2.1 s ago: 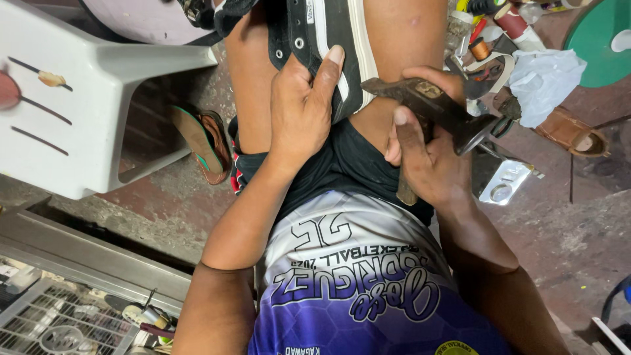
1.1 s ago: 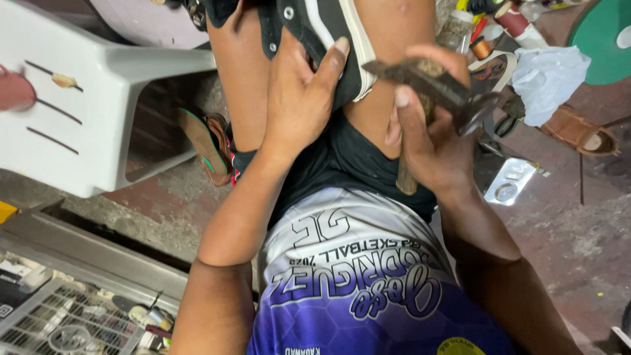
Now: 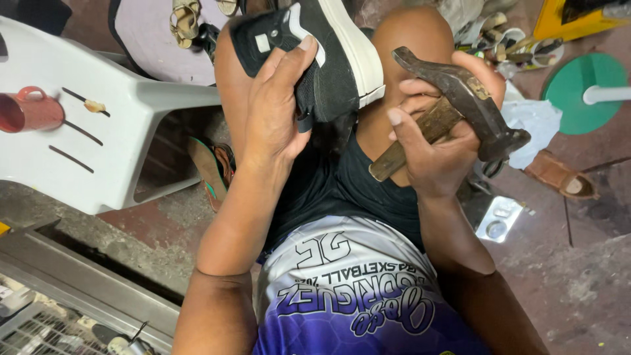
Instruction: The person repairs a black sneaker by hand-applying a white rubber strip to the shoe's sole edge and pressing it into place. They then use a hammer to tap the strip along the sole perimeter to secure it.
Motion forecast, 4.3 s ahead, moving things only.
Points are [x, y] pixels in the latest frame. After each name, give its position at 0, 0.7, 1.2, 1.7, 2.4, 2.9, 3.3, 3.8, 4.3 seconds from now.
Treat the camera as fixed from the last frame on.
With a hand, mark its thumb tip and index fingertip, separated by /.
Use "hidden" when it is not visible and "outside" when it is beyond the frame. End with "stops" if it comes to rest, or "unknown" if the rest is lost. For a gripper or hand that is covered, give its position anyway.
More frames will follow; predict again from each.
black sneaker with white sole: [320, 61] [338, 69] [333, 65] [289, 10] [324, 26] [370, 79] [368, 66] [350, 72] [320, 86]
cobbler's hammer: [452, 106] [407, 81] [403, 72] [490, 149] hidden hidden hidden hidden hidden
left hand: [303, 43]/[315, 40] [307, 50]/[330, 45] [301, 49]/[329, 45] [286, 41]/[290, 38] [315, 60]/[324, 40] [342, 78]/[376, 54] [330, 181]/[372, 63] [377, 144]/[368, 90] [345, 135]/[339, 97]
right hand: [396, 109]/[458, 68] [378, 80]/[436, 41] [383, 82]/[430, 46] [481, 165]/[501, 135] [443, 143]/[449, 133] [412, 142]/[435, 55] [423, 133]/[427, 57] [399, 135]/[401, 61] [362, 133]/[367, 79]

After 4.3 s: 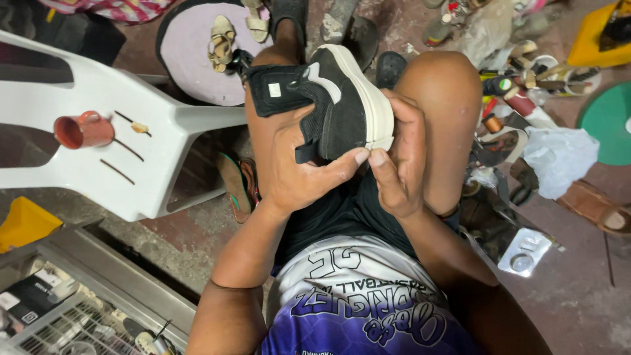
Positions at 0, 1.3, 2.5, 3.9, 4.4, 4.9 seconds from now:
black sneaker with white sole: [337, 106] [320, 103] [272, 132] [339, 146] [347, 154] [343, 168]
large curved-blade knife: hidden hidden hidden hidden [595, 114] [394, 137]
left hand: [359, 153]/[355, 117] [283, 124]/[290, 73] [251, 139]/[258, 118] [301, 139]/[332, 107] [316, 133]/[350, 117] [318, 148]/[362, 118]
right hand: [376, 151]/[384, 100] [389, 156]/[394, 112] [499, 164]/[494, 160] [484, 148]/[507, 146] outside/[627, 116] [371, 154]/[396, 123]

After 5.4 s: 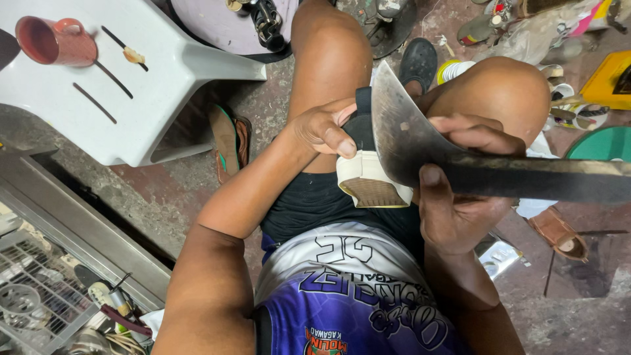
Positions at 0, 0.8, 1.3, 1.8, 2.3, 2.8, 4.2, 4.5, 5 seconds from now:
black sneaker with white sole: [367, 158] [370, 154] [369, 152] [367, 152] [369, 152] [370, 153] [387, 124] [401, 127] [404, 121]
large curved-blade knife: [463, 163] [476, 115] [473, 122] [468, 128] [470, 134] [471, 137] [448, 220] [430, 238] [421, 226]
left hand: [344, 148]/[410, 99] [365, 114]/[403, 106] [366, 111]/[402, 103] [366, 115]/[402, 102] [370, 115]/[406, 101] [372, 115]/[407, 99] [384, 171]/[394, 137] [386, 179]/[399, 140] [391, 176]/[397, 137]
right hand: [422, 163]/[459, 138] [448, 116]/[456, 92] [438, 115]/[448, 100] [435, 118]/[449, 108] [438, 124]/[457, 113] [440, 127]/[461, 112] [432, 217]/[451, 206] [409, 219]/[429, 229] [403, 226]/[420, 229]

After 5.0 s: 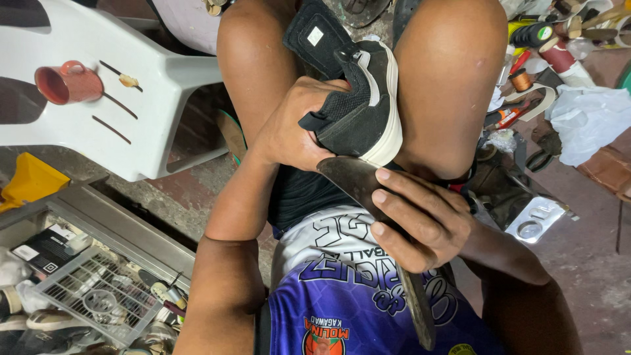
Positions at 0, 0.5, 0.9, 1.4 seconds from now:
black sneaker with white sole: [357, 104] [354, 98] [336, 89] [344, 93]
large curved-blade knife: [386, 217] [410, 190] [427, 143] [405, 38]
left hand: [355, 166]/[354, 122] [360, 141]/[360, 106] [350, 106]/[369, 66] [342, 46]/[380, 24]
right hand: [372, 218]/[380, 222] [393, 171]/[402, 159] [393, 126]/[397, 102] [392, 47]/[391, 67]

